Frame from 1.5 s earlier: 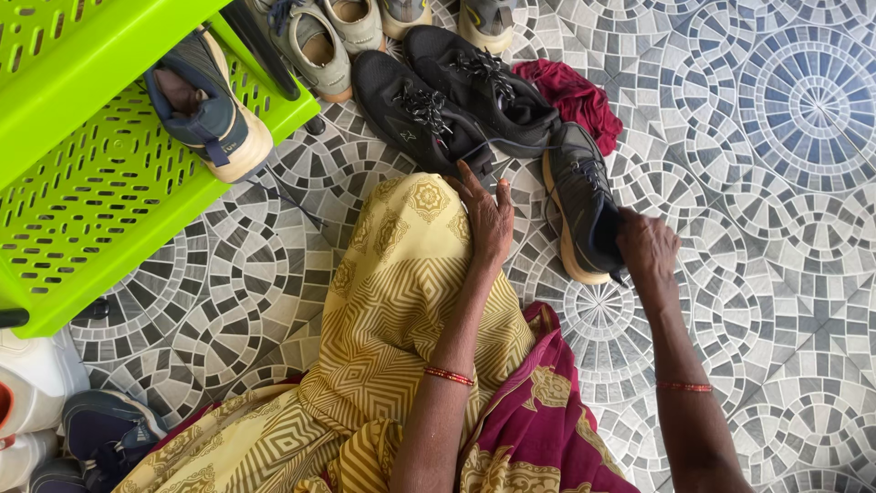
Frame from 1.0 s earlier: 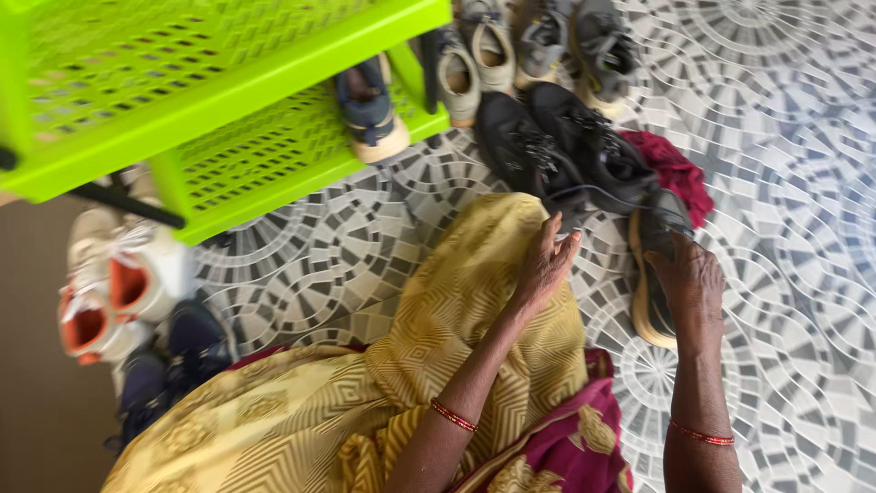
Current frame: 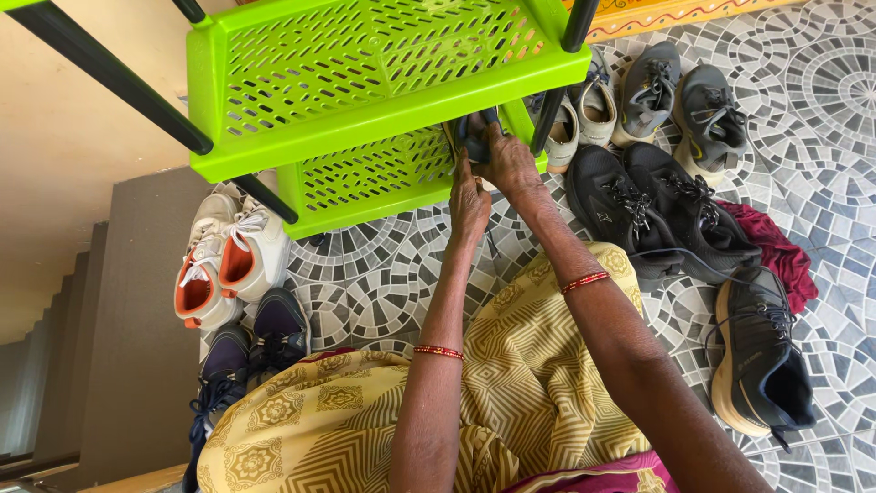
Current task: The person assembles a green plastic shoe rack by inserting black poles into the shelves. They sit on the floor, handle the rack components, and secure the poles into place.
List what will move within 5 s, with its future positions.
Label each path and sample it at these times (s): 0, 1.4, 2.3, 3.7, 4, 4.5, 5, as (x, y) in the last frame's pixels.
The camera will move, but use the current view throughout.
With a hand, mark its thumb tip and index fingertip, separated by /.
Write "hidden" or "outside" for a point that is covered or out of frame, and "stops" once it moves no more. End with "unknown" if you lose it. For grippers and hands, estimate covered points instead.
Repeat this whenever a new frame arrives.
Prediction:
navy sneaker with tan sole: (474, 140) (719, 295) (715, 326) (676, 372) stops
crimson cloth: (776, 251) (776, 251) (776, 251) (626, 207) (608, 211) (623, 225) (623, 225)
left hand: (477, 186)/(462, 147) (714, 417)/(728, 352) (722, 417)/(715, 371) (504, 332)/(505, 353) (486, 312)/(475, 338) (355, 255)/(353, 274) (267, 200)/(261, 208)
right hand: (477, 169)/(493, 133) (726, 414)/(758, 399) (727, 409)/(734, 391) (628, 219)/(632, 204) (602, 211)/(614, 190) (471, 256)/(467, 233) (354, 224)/(359, 219)

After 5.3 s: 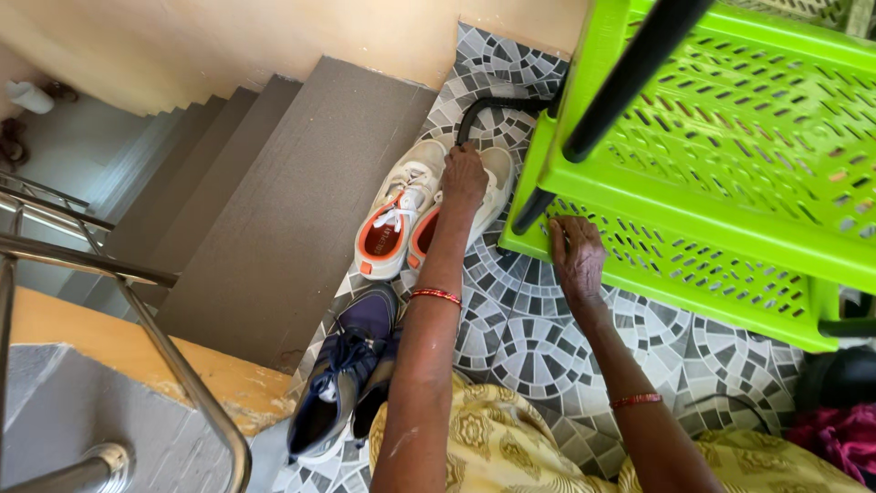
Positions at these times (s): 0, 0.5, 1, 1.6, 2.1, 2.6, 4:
black U-shaped ribbed handle: (504, 104) (506, 113) (483, 99) (468, 88) (415, 178) (694, 327) outside
left hand: (478, 163)/(469, 152) (466, 151)/(453, 137) (447, 118)/(437, 121) (491, 167)/(481, 164) (498, 254)/(471, 237) (627, 450)/(627, 430) outside
right hand: (555, 224)/(557, 222) (547, 235)/(556, 232) (535, 241)/(547, 237) (529, 249)/(536, 239) (538, 259)/(544, 243) (679, 423)/(662, 378) outside

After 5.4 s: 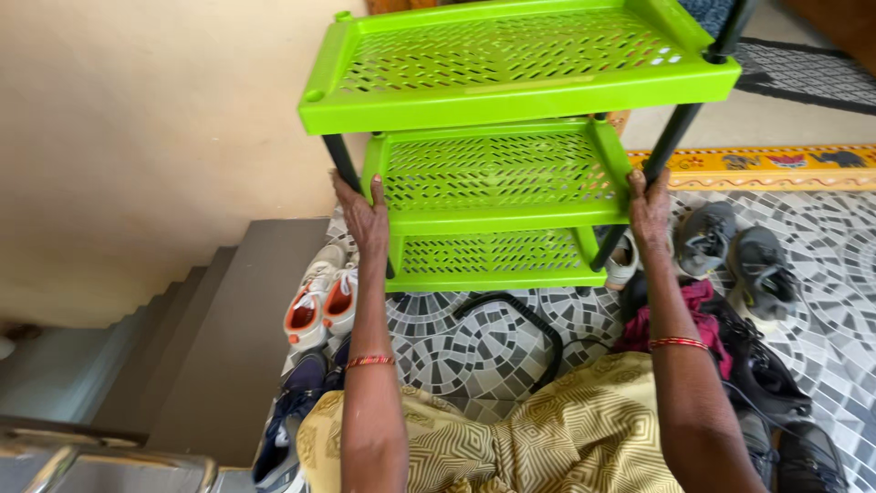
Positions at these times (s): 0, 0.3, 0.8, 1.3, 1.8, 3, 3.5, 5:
green plastic shoe rack: (500, 164) (502, 165) (481, 156) stops
black U-shaped ribbed handle: (734, 25) (734, 25) hidden hidden hidden outside outside outside
left hand: (376, 174)/(332, 169) (365, 184)/(346, 185) (439, 301)/(419, 291) (490, 336)/(473, 317) (472, 359)/(459, 343) (695, 100)/(663, 46) (687, 102)/(657, 53) (685, 102)/(665, 52)
right hand: (633, 171)/(644, 170) (641, 173)/(653, 170) (491, 365)/(496, 365) (464, 444)/(463, 431) (465, 426)/(461, 415) outside/(717, 9) outside/(704, 17) outside/(688, 25)

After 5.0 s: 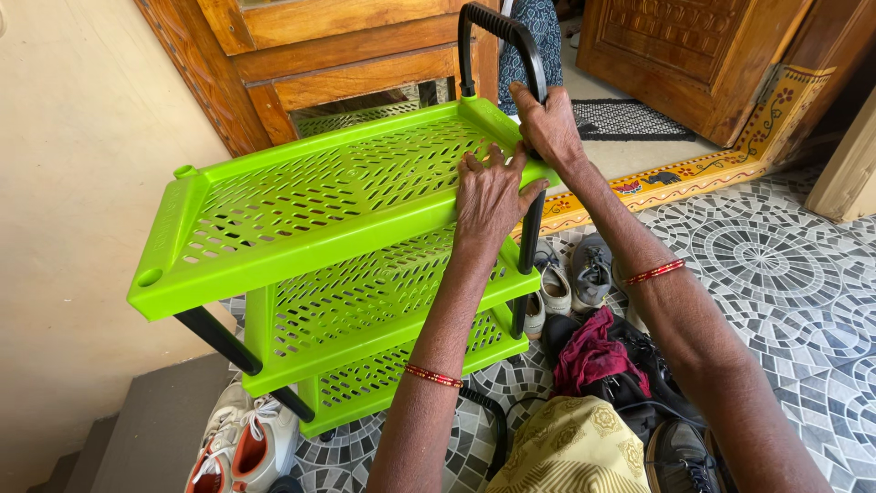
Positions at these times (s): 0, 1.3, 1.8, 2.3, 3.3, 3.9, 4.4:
black U-shaped ribbed handle: (504, 27) (525, 18) (510, 15) (510, 23) (503, 26) (503, 23) (521, 27)
left hand: (545, 184)/(516, 146) (545, 184)/(518, 143) (548, 186)/(511, 155) (545, 199)/(524, 148) (550, 189)/(523, 145) (551, 190)/(524, 145) (546, 166)/(521, 137)
right hand: (514, 89)/(527, 122) (532, 78)/(537, 111) (522, 72)/(532, 112) (521, 81)/(527, 115) (512, 89)/(527, 116) (508, 84)/(527, 114) (495, 74)/(502, 67)

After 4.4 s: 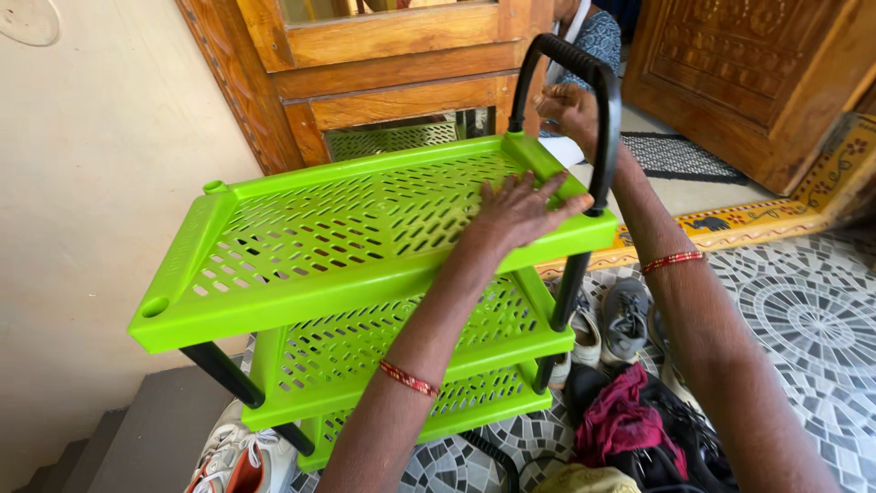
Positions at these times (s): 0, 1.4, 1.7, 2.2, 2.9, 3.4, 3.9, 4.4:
black U-shaped ribbed handle: (572, 58) (599, 48) (580, 50) (566, 49) (594, 52) (650, 165) (705, 270) (459, 403)
left hand: (588, 203)/(562, 169) (599, 203)/(567, 172) (597, 206)/(566, 170) (600, 229)/(556, 166) (596, 239)/(558, 166) (588, 225)/(530, 168) (534, 262)/(487, 222) (385, 468)/(356, 441)
right hand: (541, 102)/(547, 95) (520, 83)/(523, 85) (538, 92)/(533, 94) (601, 110)/(590, 154) (667, 55)/(638, 108) (704, 54)/(687, 106) (790, 192)/(779, 246) (578, 412)/(579, 450)

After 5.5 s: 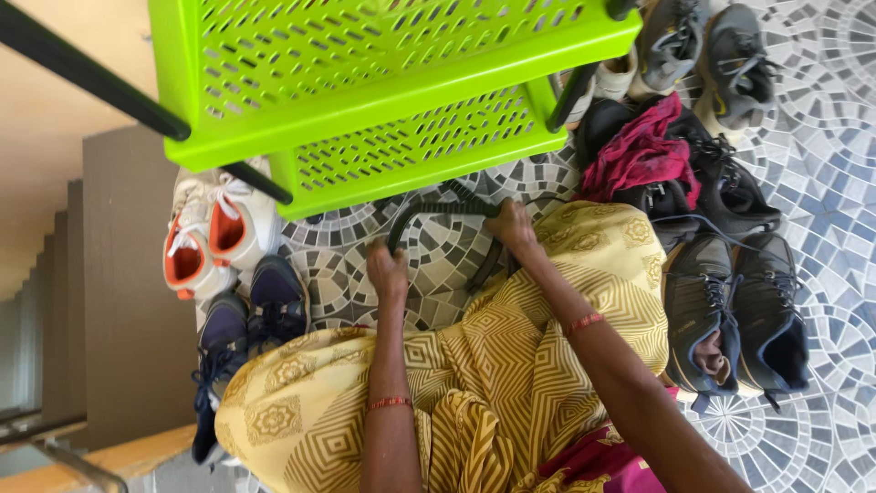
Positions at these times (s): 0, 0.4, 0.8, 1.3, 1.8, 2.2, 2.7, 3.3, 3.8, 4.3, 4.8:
green plastic shoe rack: (390, 75) (390, 75) (390, 75) (390, 75) (390, 75) (390, 75) (390, 75) (381, 35) (364, 59) (376, 69) (354, 61)
black U-shaped ribbed handle: (472, 200) (420, 276) (554, 233) (782, 205) (779, 194) (780, 290) stops
black U-shaped ribbed handle: (449, 208) (438, 269) (640, 239) (830, 205) (816, 196) (812, 301) stops
left hand: (400, 250)/(388, 241) (388, 273)/(361, 239) (475, 209)/(436, 164) (677, 279)/(677, 229) (596, 271)/(594, 236) (523, 252)/(518, 220) (162, 64)/(21, 54) (159, 62)/(162, 66) (131, 67)/(123, 78) (138, 72)/(140, 89) (291, 72)/(216, 36)
right hand: (490, 224)/(501, 209) (464, 307)/(464, 271) (589, 299)/(574, 256) (780, 236)/(762, 231) (760, 234)/(801, 221) (634, 234)/(641, 208) outside (296, 30)/outside outside outside outside

